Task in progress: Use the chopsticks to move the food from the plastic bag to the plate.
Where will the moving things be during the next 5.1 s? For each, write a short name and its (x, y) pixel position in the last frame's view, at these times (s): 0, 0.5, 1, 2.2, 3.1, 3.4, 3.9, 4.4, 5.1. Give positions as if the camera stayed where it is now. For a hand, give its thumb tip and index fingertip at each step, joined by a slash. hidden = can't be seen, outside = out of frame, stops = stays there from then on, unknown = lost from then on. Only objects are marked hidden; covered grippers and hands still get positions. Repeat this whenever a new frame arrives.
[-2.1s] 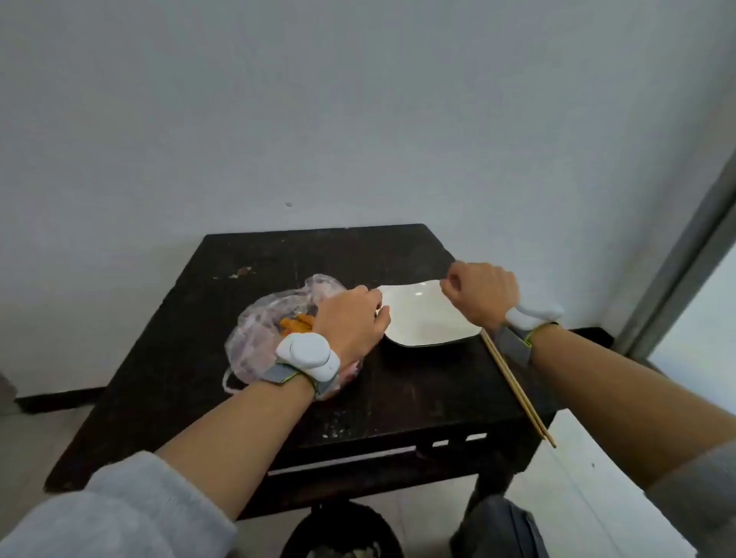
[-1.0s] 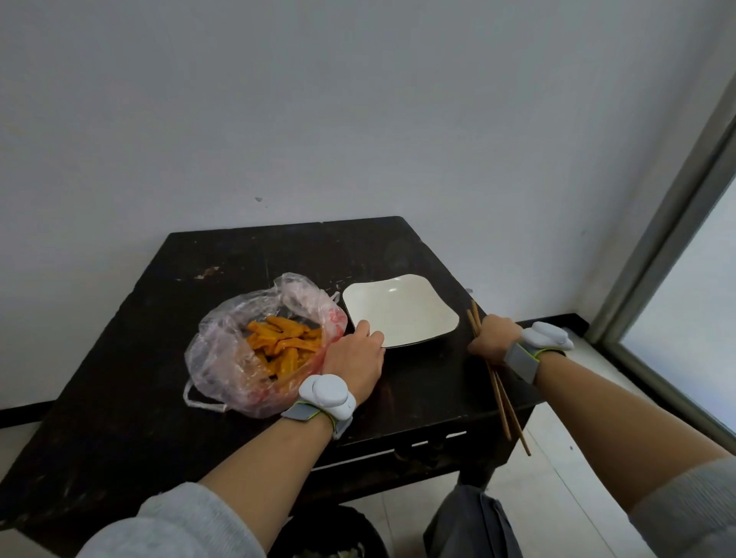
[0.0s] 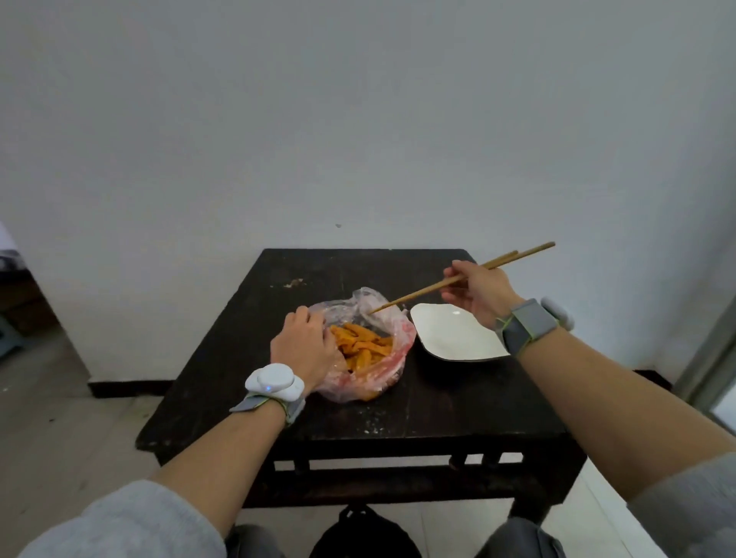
pair of wooden chopsticks: (463, 277) (440, 304) (435, 315) (448, 325) (455, 288) (490, 282) (529, 300) (502, 318) (511, 303)
bent orange food strip: hidden hidden hidden (377, 330) (372, 304) (401, 295) (447, 317) (443, 327) (435, 325)
left hand: (327, 326)/(321, 324) (315, 360)/(305, 359) (310, 368)/(304, 371) (310, 367)/(305, 372) (330, 340)/(327, 346) (393, 343)/(389, 339) (422, 390)/(417, 388) stops
right hand: (453, 264)/(448, 275) (441, 283)/(438, 297) (444, 293)/(438, 306) (458, 319)/(447, 324) (468, 284)/(459, 286) (501, 279)/(491, 281) (538, 298)/(525, 299) (510, 312)/(496, 317) (521, 287)/(504, 299)

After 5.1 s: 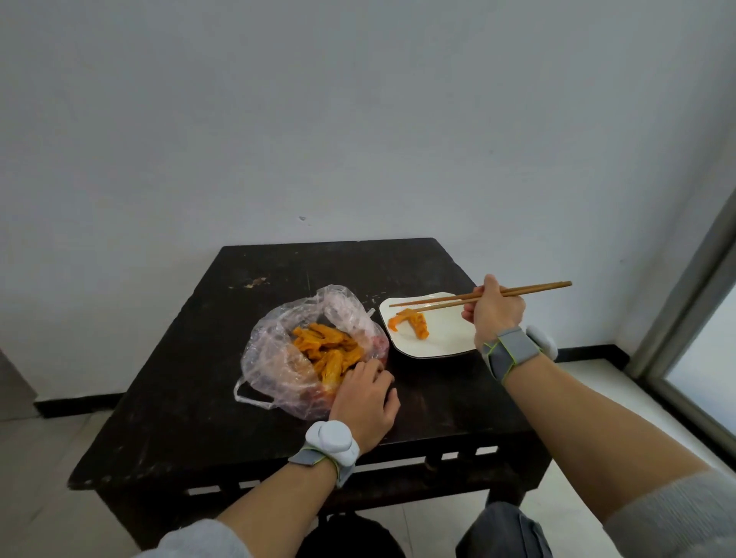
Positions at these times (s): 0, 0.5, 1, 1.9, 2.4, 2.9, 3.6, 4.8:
pair of wooden chopsticks: (481, 296) (418, 297) (394, 310) (391, 318) (411, 301) (474, 278) (508, 311) (466, 289)
curled orange food strip: hidden hidden hidden (313, 326) (335, 299) (394, 273) (437, 305) (424, 320)
left hand: (394, 389)/(388, 388) (321, 360)/(318, 363) (296, 384)/(288, 392) (300, 385)/(293, 393) (301, 371)/(296, 380) (381, 352)/(372, 352) (397, 389)/(388, 390) (370, 367)/(364, 368)
right hand: (491, 279)/(474, 291) (415, 277)/(409, 295) (387, 289)/(380, 311) (389, 312)/(375, 323) (413, 298)/(405, 303) (476, 274)/(471, 277) (509, 306)/(495, 309) (464, 264)/(446, 288)

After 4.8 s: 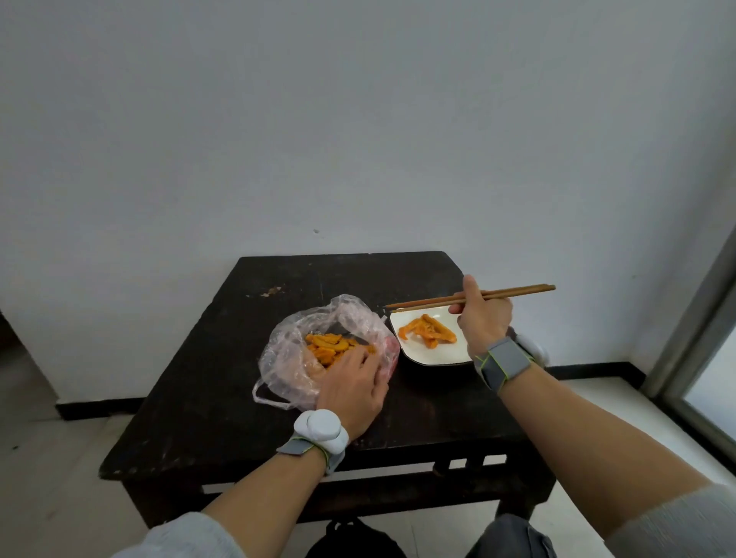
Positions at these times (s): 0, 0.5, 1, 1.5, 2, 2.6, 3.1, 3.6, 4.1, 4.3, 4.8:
pair of wooden chopsticks: (470, 298) (415, 317) (395, 318) (406, 329) (368, 316) (344, 317) (391, 301) (441, 286) (482, 303) (469, 312) (471, 305)
small orange food bit: hidden hidden hidden hidden hidden hidden (322, 317) (363, 294) (416, 317) hidden hidden
left hand: (377, 372)/(372, 373) (312, 382)/(306, 386) (306, 398)/(301, 402) (306, 398)/(300, 402) (306, 396)/(300, 402) (305, 397)/(300, 402) (306, 396)/(300, 402) (350, 374)/(345, 374) (394, 399)/(386, 400) stops
right hand: (468, 275)/(451, 297) (407, 298)/(398, 322) (390, 296)/(380, 322) (410, 306)/(393, 330) (360, 296)/(359, 325) (324, 310)/(333, 326) (384, 291)/(376, 306) (434, 275)/(424, 288) (476, 294)/(466, 310) (463, 297)/(456, 316) (468, 281)/(458, 310)

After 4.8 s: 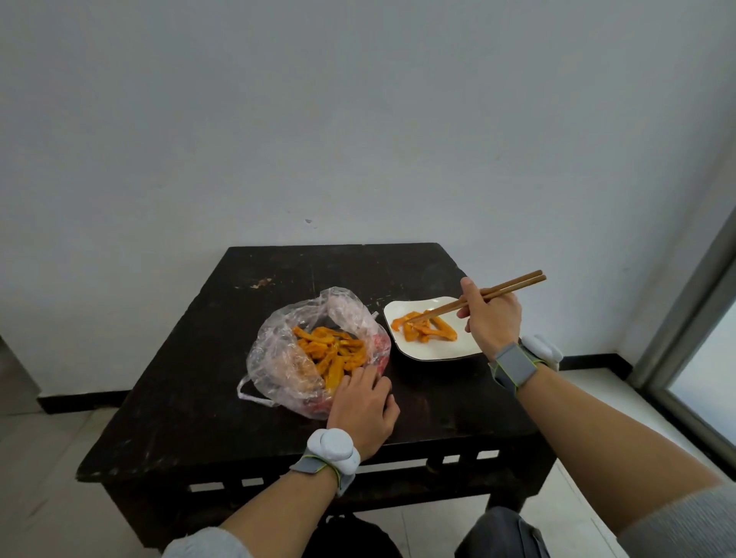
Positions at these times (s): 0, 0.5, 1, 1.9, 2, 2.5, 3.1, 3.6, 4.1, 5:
pair of wooden chopsticks: (471, 299) (450, 281) (400, 307) (370, 305) (367, 305) (371, 303) (394, 309) (376, 302) (381, 307) (393, 296)
orange food strip: hidden hidden hidden (305, 330) (304, 328) (303, 322) (308, 328) (308, 328) (304, 331) (316, 302)
left hand: (390, 399)/(382, 399) (370, 384)/(367, 379) (308, 393)/(305, 390) (307, 394)/(303, 395) (307, 395)/(303, 395) (306, 394)/(303, 396) (307, 396)/(303, 397) (307, 394)/(303, 397) (307, 393)/(303, 396) (310, 391)/(308, 389)
right hand: (469, 275)/(458, 304) (447, 259)/(433, 281) (382, 292)/(384, 319) (358, 290)/(354, 305) (355, 288)/(351, 304) (362, 289)/(351, 310) (387, 295)/(374, 312) (375, 284)/(359, 306) (388, 284)/(373, 307) (394, 286)/(387, 297)

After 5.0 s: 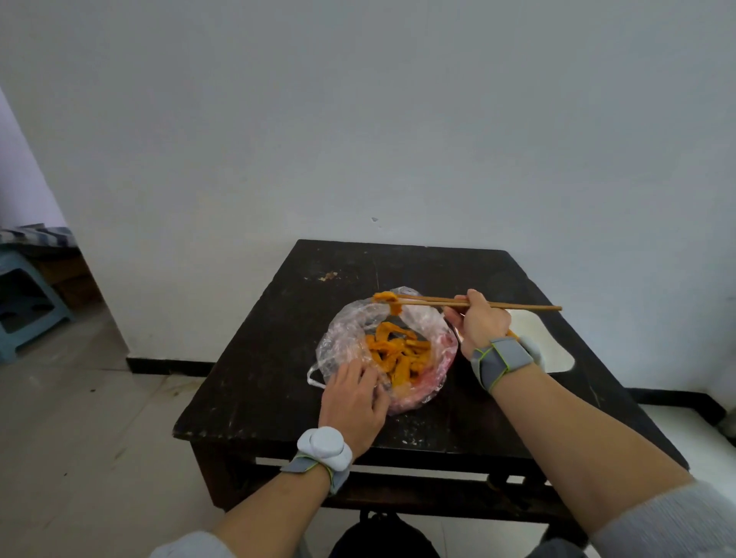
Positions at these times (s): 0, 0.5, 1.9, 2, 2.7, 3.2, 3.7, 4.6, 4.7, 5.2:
pair of wooden chopsticks: (468, 303) (557, 292) (587, 310) (582, 305) (477, 308) (449, 317) (435, 308) (434, 329) (435, 328) (462, 328)
orange food strip: (390, 300) (464, 284) (512, 333) stops
left hand: (379, 387)/(376, 385) (453, 387)/(449, 384) (457, 407)/(451, 405) (452, 401)/(447, 396) (376, 386)/(368, 386) (376, 390)/(367, 393) stops
right hand: (470, 292)/(462, 303) (557, 279)/(545, 289) (585, 289)/(566, 302) (575, 287)/(564, 298) (473, 293)/(469, 303) (449, 293)/(438, 309) (423, 286)/(415, 307) (435, 304)/(418, 320) (443, 307)/(423, 324) (472, 318)/(457, 327)

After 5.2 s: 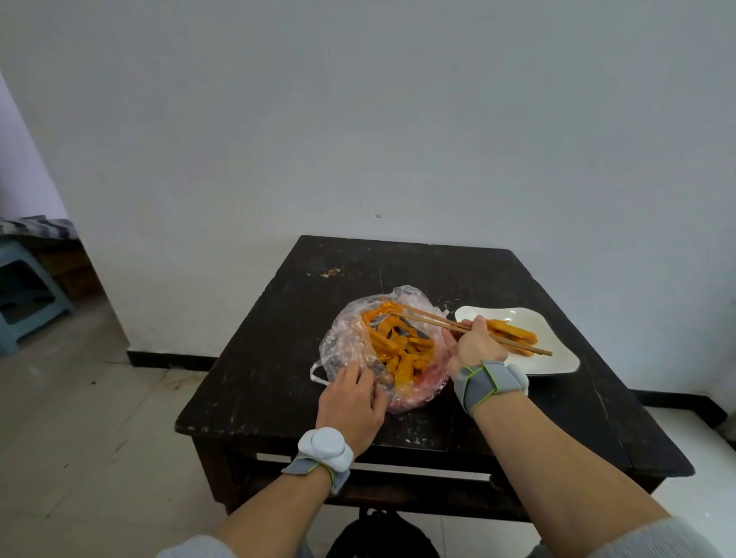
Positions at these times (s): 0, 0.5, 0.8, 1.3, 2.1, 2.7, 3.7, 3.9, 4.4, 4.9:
pair of wooden chopsticks: (467, 327) (494, 305) (545, 305) (602, 337) (615, 321) (509, 310) (450, 321) (456, 320) (478, 328) (504, 312)
long thick orange food strip: (377, 316) (389, 294) (430, 286) (483, 316) (483, 338) stops
curved orange food strip: hidden hidden (393, 326) (393, 326) (393, 326) (393, 326) (387, 325) (386, 322) (388, 309) (410, 286)
left hand: (377, 386)/(369, 393) (385, 378)/(378, 383) (437, 373)/(428, 373) (461, 395)/(451, 394) (459, 397)/(449, 397) (405, 379)/(398, 380) (393, 391)/(386, 390) (393, 392)/(387, 389) (393, 390)/(385, 390) (400, 385)/(393, 389)
right hand: (478, 317)/(463, 326) (508, 297)/(498, 303) (558, 295)/(545, 300) (613, 329)/(599, 333) (628, 299)/(599, 312) (527, 290)/(504, 303) (455, 300)/(437, 324) (463, 301)/(440, 323) (484, 326)/(472, 331) (516, 314)/(501, 313)

